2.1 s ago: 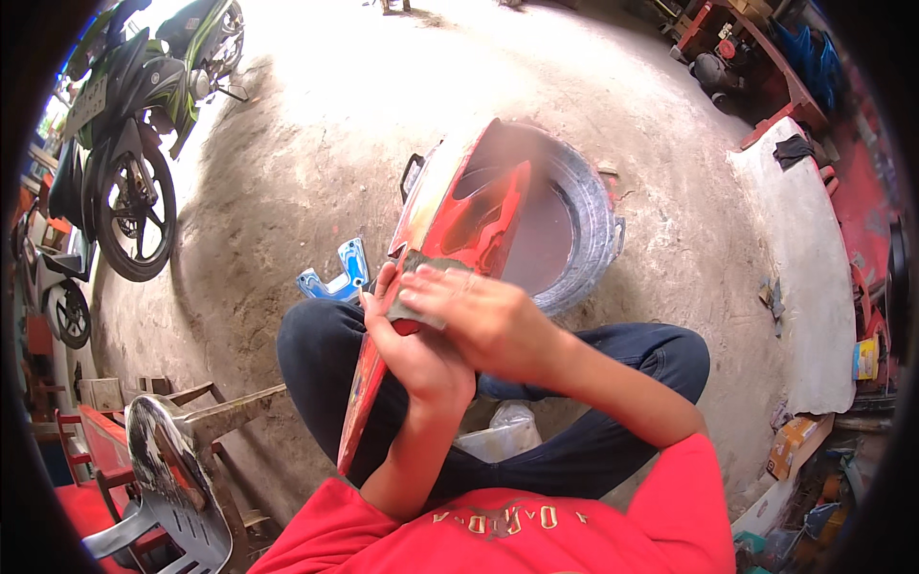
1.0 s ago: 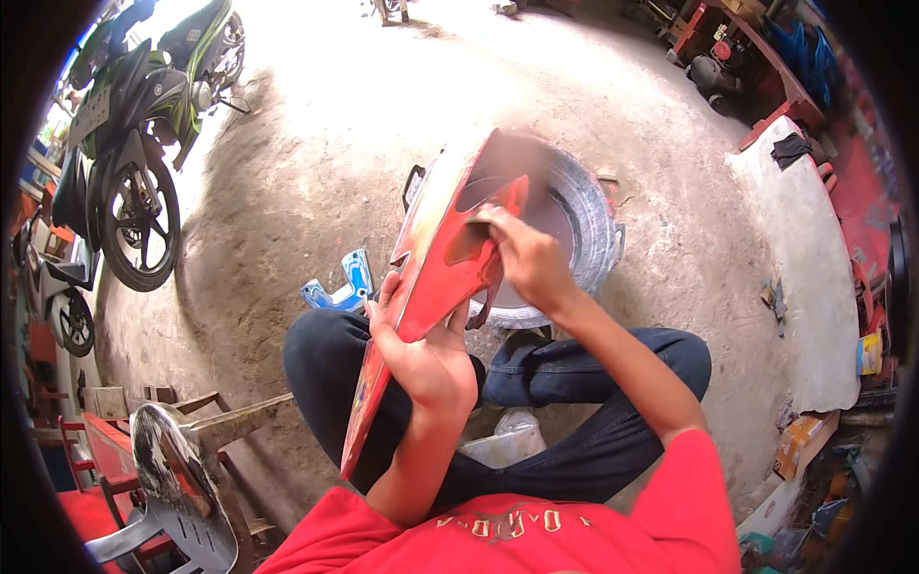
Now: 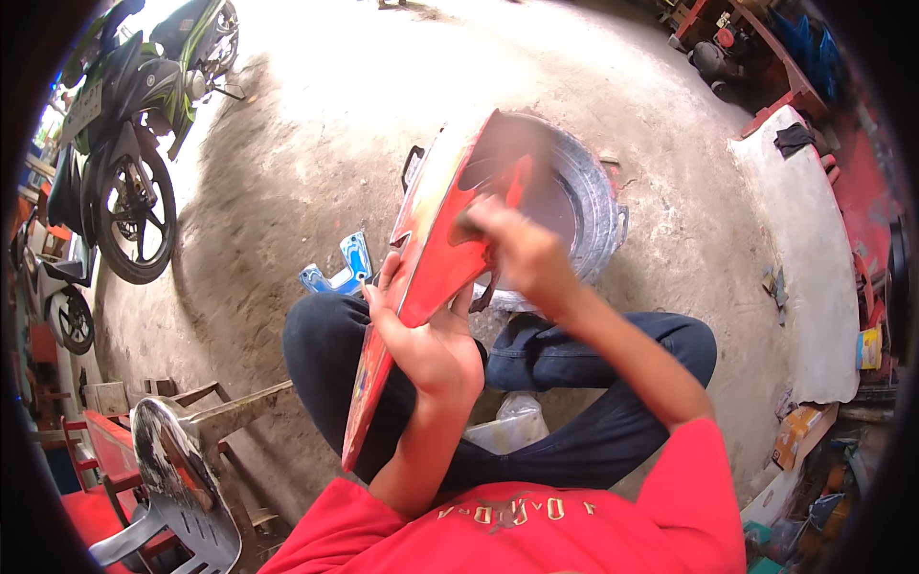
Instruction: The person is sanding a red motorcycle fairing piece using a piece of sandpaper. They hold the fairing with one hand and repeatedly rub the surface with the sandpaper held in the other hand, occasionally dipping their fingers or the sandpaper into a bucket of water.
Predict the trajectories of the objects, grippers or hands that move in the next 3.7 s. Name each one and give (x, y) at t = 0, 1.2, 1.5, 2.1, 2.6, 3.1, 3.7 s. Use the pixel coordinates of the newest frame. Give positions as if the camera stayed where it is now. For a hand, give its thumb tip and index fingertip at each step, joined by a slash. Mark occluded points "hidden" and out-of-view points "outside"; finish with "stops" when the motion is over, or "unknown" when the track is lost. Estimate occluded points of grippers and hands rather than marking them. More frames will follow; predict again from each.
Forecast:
gray sandpaper piece: (468, 222) (488, 208) (485, 202) (509, 180) (530, 251) (519, 261) (546, 217)
right hand: (498, 246)/(474, 221) (491, 256)/(471, 232) (497, 238)/(476, 209) (528, 198)/(517, 187) (530, 249)/(535, 252) (519, 263)/(522, 265) (545, 221)/(546, 222)

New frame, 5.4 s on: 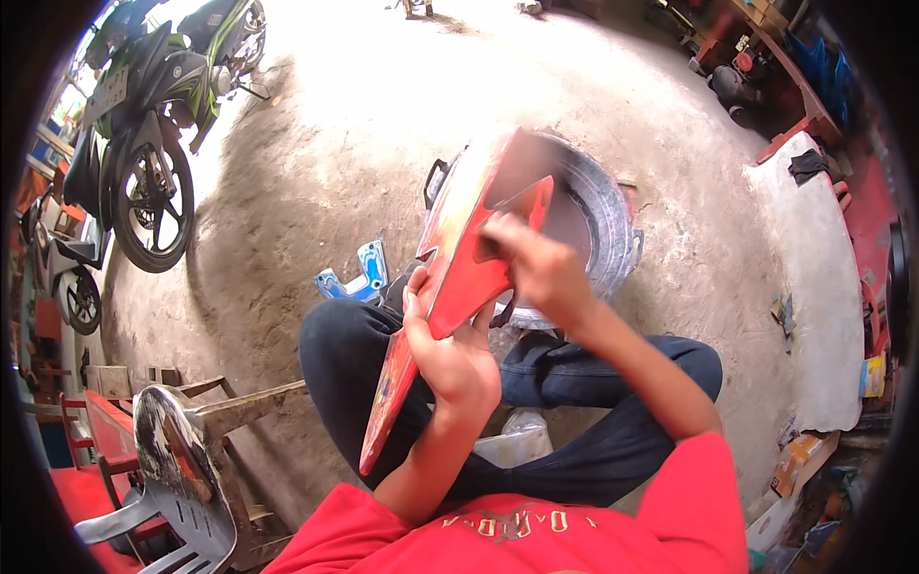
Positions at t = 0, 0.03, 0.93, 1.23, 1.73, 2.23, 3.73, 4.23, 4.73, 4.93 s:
gray sandpaper piece: (492, 232) (473, 250) (486, 235) (494, 234) (480, 248) (460, 282) (464, 276) (473, 260) (500, 230) (463, 272)
right hand: (506, 264)/(484, 237) (500, 275)/(475, 249) (504, 259)/(485, 233) (512, 262)/(492, 230) (502, 273)/(482, 245) (481, 319)/(447, 288) (480, 318)/(447, 286) (494, 294)/(466, 263) (518, 252)/(500, 221) (489, 304)/(466, 279)

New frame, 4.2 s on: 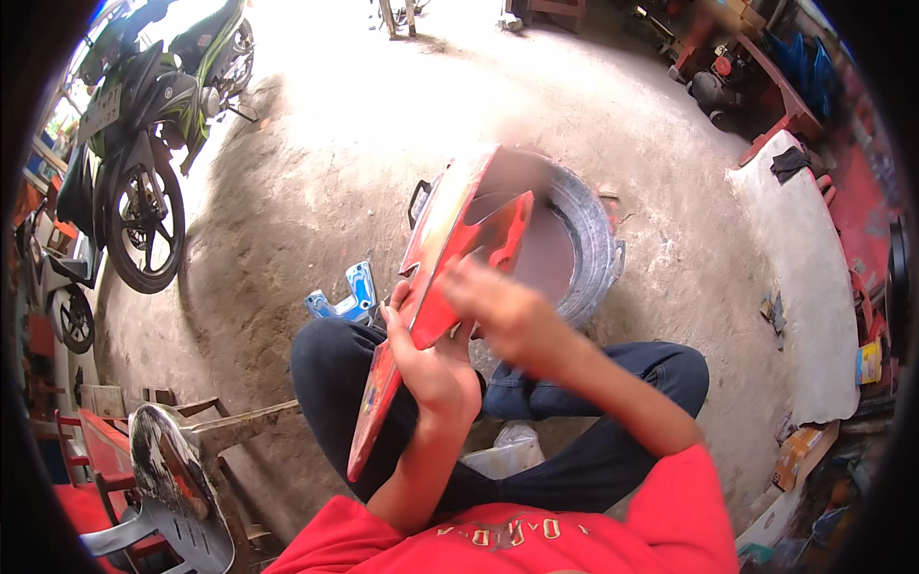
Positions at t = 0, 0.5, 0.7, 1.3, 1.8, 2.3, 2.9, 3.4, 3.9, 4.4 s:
gray sandpaper piece: (454, 277) (479, 247) (444, 289) (447, 287) (433, 296) (488, 228) (493, 234) (438, 291) (485, 227) (427, 321)
right hand: (475, 309)/(447, 280) (497, 268)/(478, 239) (471, 319)/(447, 296) (481, 314)/(446, 293) (471, 319)/(436, 299) (501, 265)/(479, 238) (511, 252)/(491, 228) (472, 305)/(442, 289) (504, 268)/(484, 235) (466, 338)/(429, 317)

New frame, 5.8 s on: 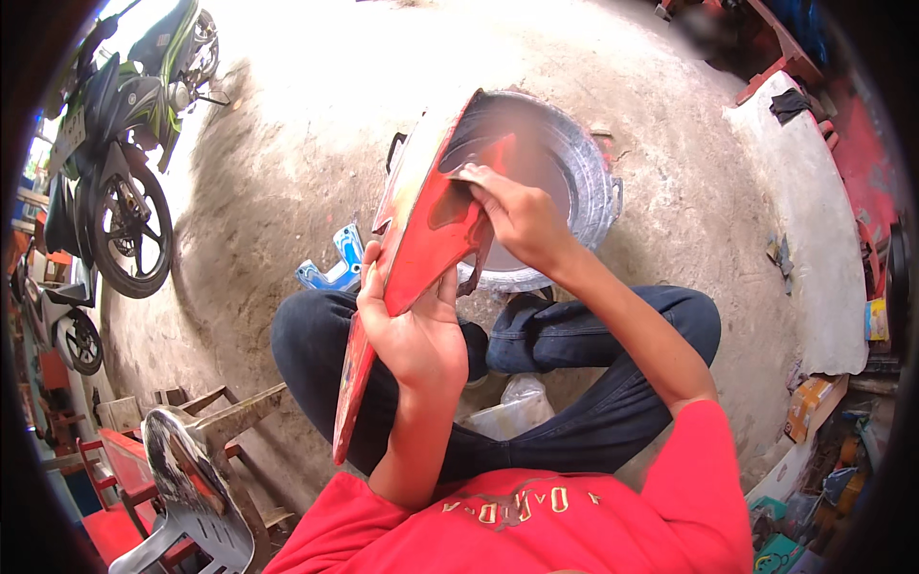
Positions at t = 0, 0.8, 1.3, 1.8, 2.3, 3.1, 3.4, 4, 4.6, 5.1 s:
gray sandpaper piece: (458, 175) (402, 253) (435, 204) (440, 213) (446, 198) (441, 210) (422, 255) (413, 275) (438, 212) (443, 210)
right hand: (477, 207)/(456, 174) (448, 273)/(408, 252) (465, 220)/(437, 192) (467, 236)/(440, 210) (480, 210)/(461, 183) (472, 224)/(443, 207) (457, 271)/(426, 253) (453, 280)/(420, 265) (465, 245)/(435, 220) (475, 237)/(443, 218)

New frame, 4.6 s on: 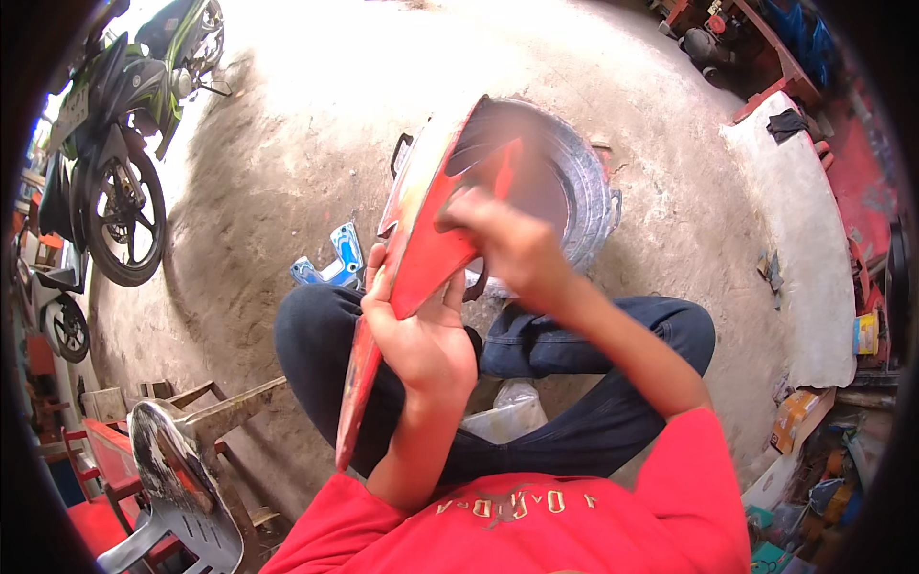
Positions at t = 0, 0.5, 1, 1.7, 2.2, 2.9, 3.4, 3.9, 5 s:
gray sandpaper piece: (454, 210) (459, 208) (429, 261) (422, 267) (480, 177) (456, 211) (451, 209) (436, 233) (442, 238)
right hand: (478, 244)/(451, 218) (488, 237)/(458, 216) (456, 286)/(426, 273) (463, 295)/(419, 287) (490, 218)/(465, 191) (479, 237)/(452, 212) (473, 232)/(450, 210) (471, 253)/(448, 228) (466, 267)/(440, 246)

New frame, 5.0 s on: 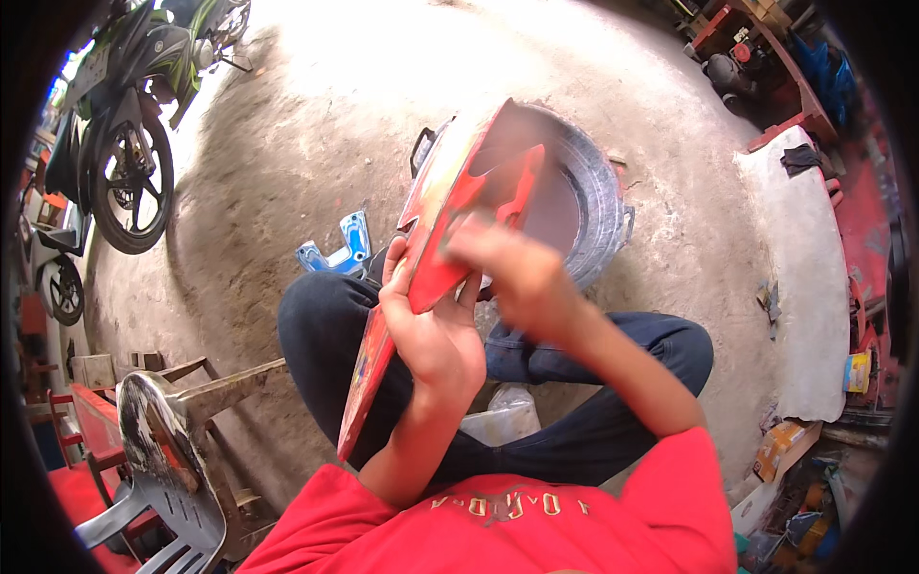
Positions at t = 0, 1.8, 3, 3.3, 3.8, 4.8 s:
gray sandpaper piece: (459, 237) (473, 210) (503, 187) (512, 178) (434, 264) (454, 234)
right hand: (481, 268)/(458, 245) (502, 243)/(477, 218) (506, 236)/(487, 207) (524, 215)/(503, 182) (488, 266)/(457, 248) (483, 270)/(457, 240)

